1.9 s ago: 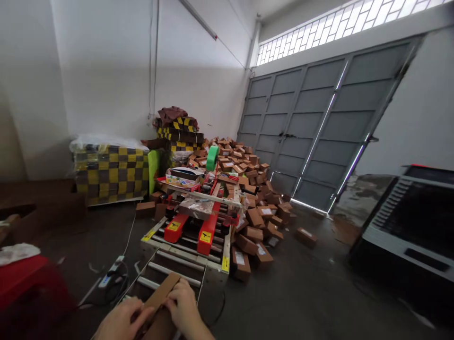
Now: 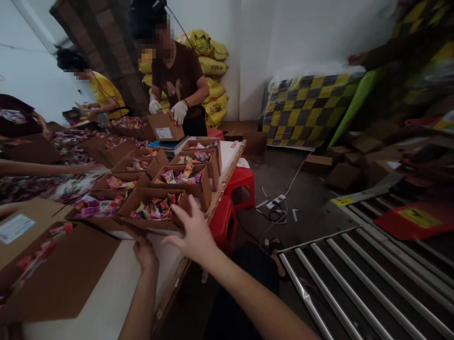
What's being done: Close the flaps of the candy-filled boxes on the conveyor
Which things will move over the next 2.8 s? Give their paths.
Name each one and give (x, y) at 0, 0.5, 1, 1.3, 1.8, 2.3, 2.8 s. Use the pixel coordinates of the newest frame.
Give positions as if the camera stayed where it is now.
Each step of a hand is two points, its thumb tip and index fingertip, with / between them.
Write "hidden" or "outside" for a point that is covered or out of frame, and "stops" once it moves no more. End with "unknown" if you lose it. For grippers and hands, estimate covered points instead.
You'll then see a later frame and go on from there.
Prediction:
candy-filled cardboard box: (154, 212) (184, 216) (407, 331) outside (421, 330) (417, 338) outside
right hand: (170, 235)/(176, 211) (192, 234)/(199, 236) outside outside outside/(447, 319) (430, 322)/(441, 317) (395, 319)/(378, 306)

